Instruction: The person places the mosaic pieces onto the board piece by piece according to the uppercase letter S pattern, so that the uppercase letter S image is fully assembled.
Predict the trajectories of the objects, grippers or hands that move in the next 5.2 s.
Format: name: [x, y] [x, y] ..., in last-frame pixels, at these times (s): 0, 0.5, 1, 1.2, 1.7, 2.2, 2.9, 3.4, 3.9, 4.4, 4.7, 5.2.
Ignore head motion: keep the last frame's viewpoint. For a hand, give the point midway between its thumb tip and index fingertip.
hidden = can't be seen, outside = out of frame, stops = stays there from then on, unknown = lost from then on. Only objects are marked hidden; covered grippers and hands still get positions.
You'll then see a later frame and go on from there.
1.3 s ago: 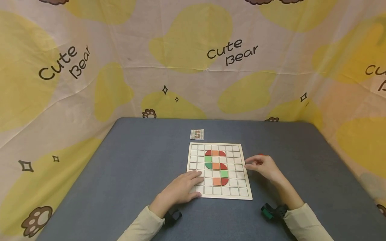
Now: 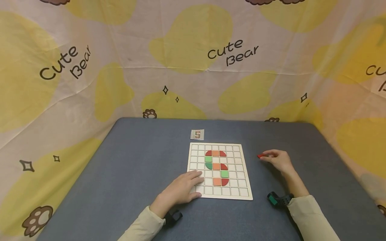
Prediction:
red quarter-circle mosaic piece: [261, 156] [260, 156] [261, 156] [261, 156] [261, 156] [258, 157] [253, 159] [247, 161] [241, 165] [236, 167] [234, 169] [229, 170]
right hand: [260, 157] [261, 156] [261, 157] [261, 157] [261, 157] [258, 158] [252, 160] [246, 163] [240, 166] [235, 168] [232, 170] [228, 172]

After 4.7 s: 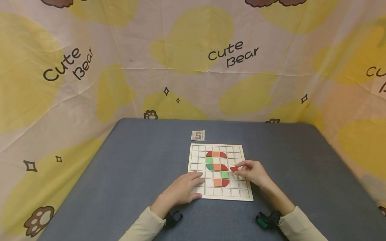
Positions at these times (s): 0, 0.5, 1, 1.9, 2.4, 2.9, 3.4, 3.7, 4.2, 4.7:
red quarter-circle mosaic piece: [234, 169] [230, 171] [227, 171] [220, 174] [216, 176] [213, 179] [211, 180] [210, 180] [210, 181] hidden
right hand: [233, 171] [228, 172] [225, 173] [218, 176] [214, 178] [211, 181] [209, 182] stops

